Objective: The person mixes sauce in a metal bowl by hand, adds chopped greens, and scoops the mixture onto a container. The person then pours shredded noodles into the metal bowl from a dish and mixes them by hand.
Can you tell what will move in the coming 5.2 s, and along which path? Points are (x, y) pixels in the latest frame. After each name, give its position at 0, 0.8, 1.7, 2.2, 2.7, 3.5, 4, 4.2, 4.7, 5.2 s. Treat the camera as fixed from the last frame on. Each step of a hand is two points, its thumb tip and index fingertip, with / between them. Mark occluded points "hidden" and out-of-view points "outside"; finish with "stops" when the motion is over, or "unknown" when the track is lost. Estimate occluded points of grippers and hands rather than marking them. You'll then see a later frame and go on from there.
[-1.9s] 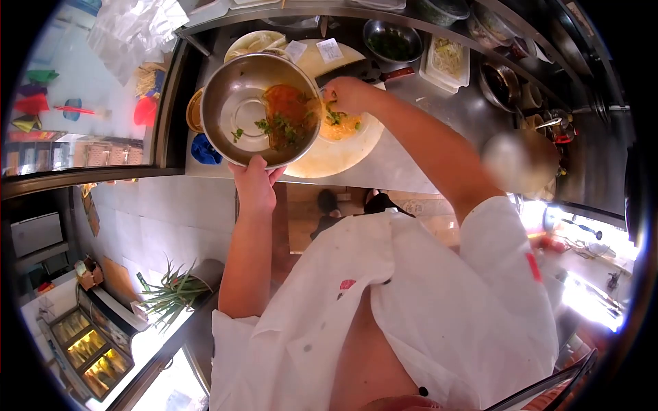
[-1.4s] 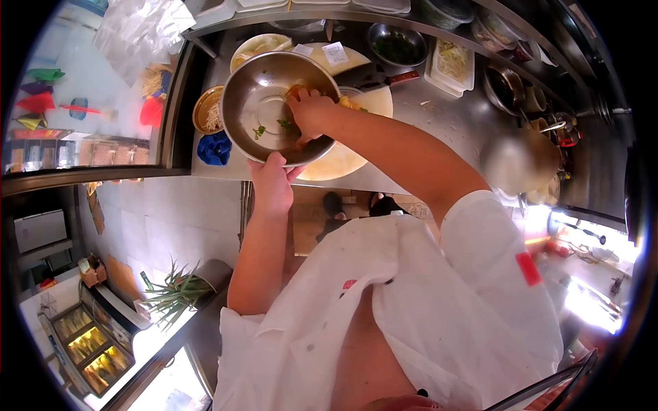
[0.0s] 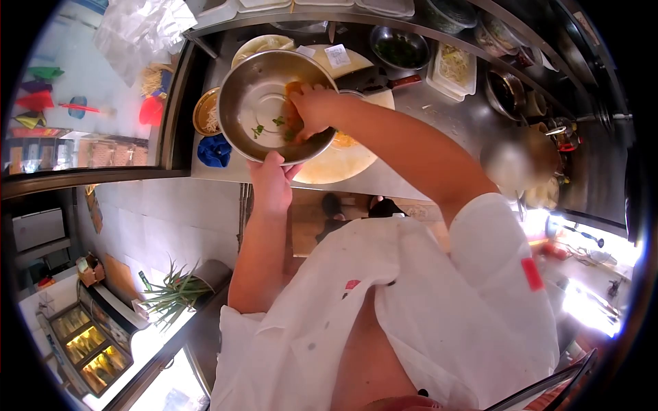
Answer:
orange shredded mixture with greens: (296, 118) (297, 111) (316, 104) (324, 114) (339, 119) (349, 135) (349, 135) (349, 135) (349, 135) (345, 126)
left hand: (281, 155)/(267, 137) (285, 156)/(278, 137) (284, 149)/(273, 133) (280, 149)/(267, 132) (270, 149)/(251, 135) (279, 152)/(269, 133) (283, 151)/(272, 134) (283, 157)/(276, 137) (274, 156)/(256, 140) (269, 159)/(254, 143)
right hand: (304, 137)/(296, 97) (314, 124)/(315, 122) (324, 131)/(315, 118) (332, 119)/(330, 117) (350, 109)/(346, 110) (296, 103)/(302, 95) (311, 139)/(310, 138) (326, 132)/(322, 133) (344, 115)/(337, 116) (345, 126)/(338, 112)

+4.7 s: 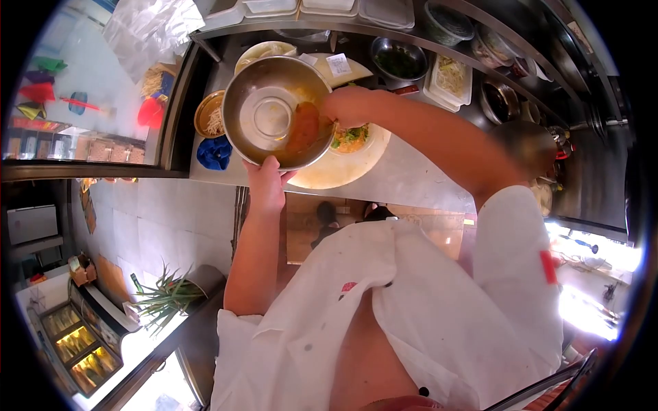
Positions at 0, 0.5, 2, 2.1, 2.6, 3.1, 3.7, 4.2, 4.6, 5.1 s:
large steel mixing bowl: (280, 113) (272, 116) (323, 115) (337, 118) (426, 149) (424, 162) (420, 158) stops
left hand: (276, 158)/(258, 142) (271, 162)/(256, 145) (311, 162)/(313, 146) (324, 166)/(326, 149) (403, 182)/(407, 175) (408, 188)/(406, 182) (342, 193)/(339, 189) (287, 185)/(288, 180) (308, 147)/(309, 137) (294, 155)/(296, 149)
right hand: (344, 121)/(338, 122) (345, 132)/(338, 119) (324, 123)/(318, 115) (344, 116)/(337, 110) (466, 116)/(444, 116) (444, 161)/(437, 144) (363, 116)/(365, 108) (350, 118)/(347, 106) (346, 119)/(350, 108) (350, 97)/(347, 98)

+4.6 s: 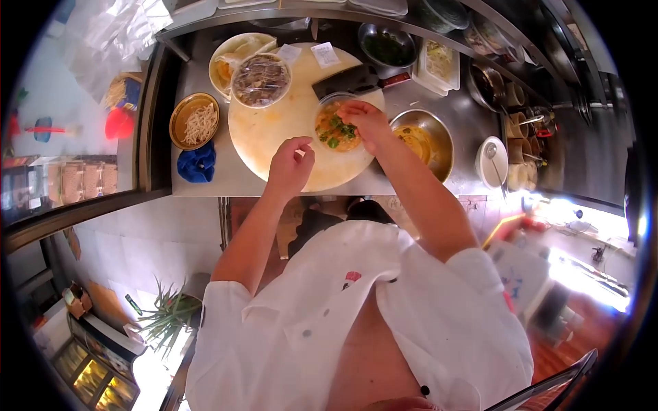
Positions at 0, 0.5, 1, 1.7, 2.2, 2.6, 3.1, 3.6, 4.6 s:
round yellow-brown dish: (194, 121) (194, 121) (194, 121) (194, 121) (194, 121) (194, 121) (194, 121) (193, 122) (414, 138)
pale shredded noodles: (199, 125) (199, 125) (199, 125) (199, 125) (199, 125) (199, 125) (199, 125) (199, 124) (389, 137)
left hand: (311, 154)/(309, 142) (295, 163)/(294, 155) (282, 173)/(280, 164) (307, 146)/(305, 135) (272, 166)/(270, 159) (259, 171)/(258, 165) (232, 170)/(230, 165) (199, 142)/(203, 141) (398, 154)/(394, 123)
right hand: (346, 118)/(347, 105) (354, 96)/(348, 96) (357, 97)/(346, 96) (339, 101)/(341, 112) (339, 118)/(335, 115) (341, 122)/(338, 112) (345, 117)/(338, 107) (347, 120)/(343, 112) (441, 145)/(430, 152)

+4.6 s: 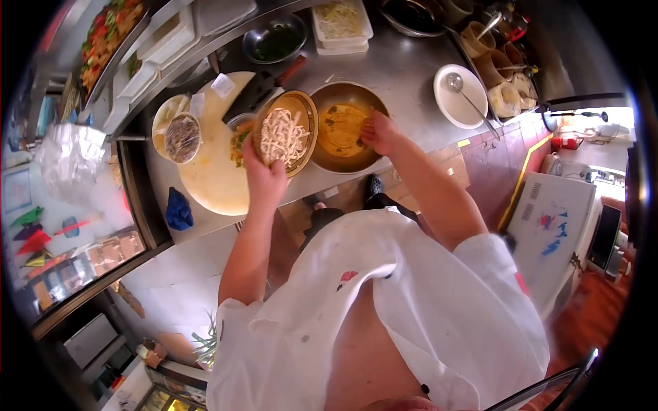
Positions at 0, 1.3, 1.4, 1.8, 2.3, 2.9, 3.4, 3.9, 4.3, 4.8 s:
round yellow-brown dish: (285, 134) (321, 118) (330, 119) (325, 112) (347, 109) (271, 122) (153, 201) (159, 178) stops
pale shredded noodles: (283, 138) (347, 140) (347, 140) (347, 140) (347, 140) (347, 140) (347, 140) (337, 127) (337, 127) (343, 123)
left hand: (273, 159)/(252, 133) (309, 143)/(288, 116) (315, 147)/(298, 115) (311, 139)/(291, 108) (328, 134)/(310, 99) (272, 155)/(249, 132) (164, 209)/(161, 204) (185, 195)/(187, 196) (331, 172)/(328, 167) (343, 158)/(330, 140)
right hand: (370, 109)/(363, 121) (329, 124)/(319, 118) (327, 131)/(314, 127) (325, 121)/(319, 117) (338, 133)/(333, 128) (352, 127)/(349, 123) (343, 130)/(342, 119) (334, 136)/(339, 105) (344, 149)/(329, 130) (360, 142)/(332, 131)

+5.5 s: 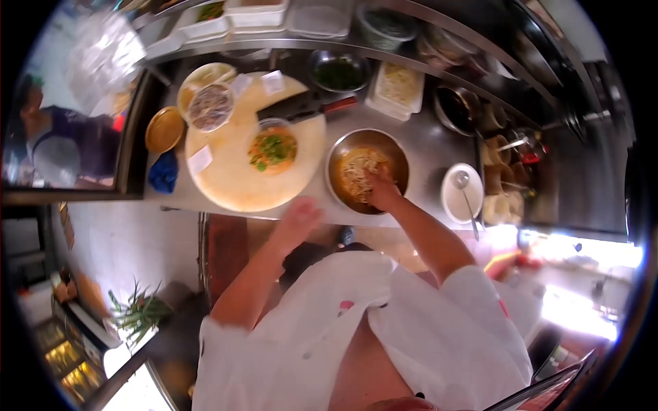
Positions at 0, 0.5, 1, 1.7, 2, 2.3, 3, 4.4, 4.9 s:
large steel mixing bowl: (367, 172) (367, 172) (367, 172) (367, 172) (367, 172) (367, 172) (379, 179) (365, 157) (370, 197)
pale shredded noodles: (362, 175) (363, 175) (363, 174) (362, 174) (360, 173) (359, 173) (362, 174) (364, 154) (372, 159)
left hand: (319, 213)/(313, 203) outside outside (261, 304)/(279, 282) (285, 305)/(288, 303) (276, 307)/(277, 305) (360, 210)/(363, 209) (340, 200)/(342, 198) (346, 231)/(345, 231)
right hand: (370, 196)/(366, 169) (369, 195)/(361, 167) (370, 198)/(362, 168) (367, 197)/(362, 168) (370, 191)/(364, 167) (372, 190)/(366, 171) (360, 196)/(350, 180) (360, 192)/(350, 187) (380, 200)/(366, 183)

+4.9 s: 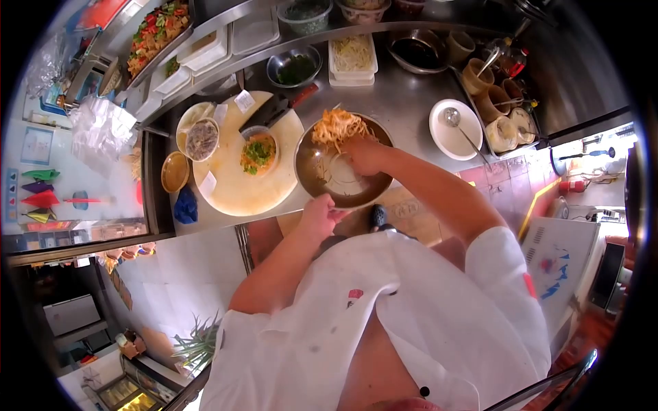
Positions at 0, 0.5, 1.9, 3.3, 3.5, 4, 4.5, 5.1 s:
large steel mixing bowl: (344, 160) (343, 131) (347, 138) (357, 151) (357, 153) (355, 152) (354, 152) (291, 153)
pale shredded noodles: (339, 127) (340, 127) (333, 124) (360, 138) (360, 137) (363, 144) (361, 143) (297, 155)
left hand: (333, 198)/(331, 198) (333, 174)/(334, 173) (320, 173)/(327, 168) (342, 187)/(339, 177) (347, 186)/(348, 178) (342, 184)/(341, 176) (341, 181)/(339, 172) (282, 198)/(289, 189)
right hand: (353, 159)/(337, 149) (349, 167)/(341, 161) (337, 174)/(327, 175) (358, 179)/(355, 180) (353, 173)/(348, 173) (344, 157)/(336, 149) (338, 156)/(334, 155) (280, 152)/(278, 148)

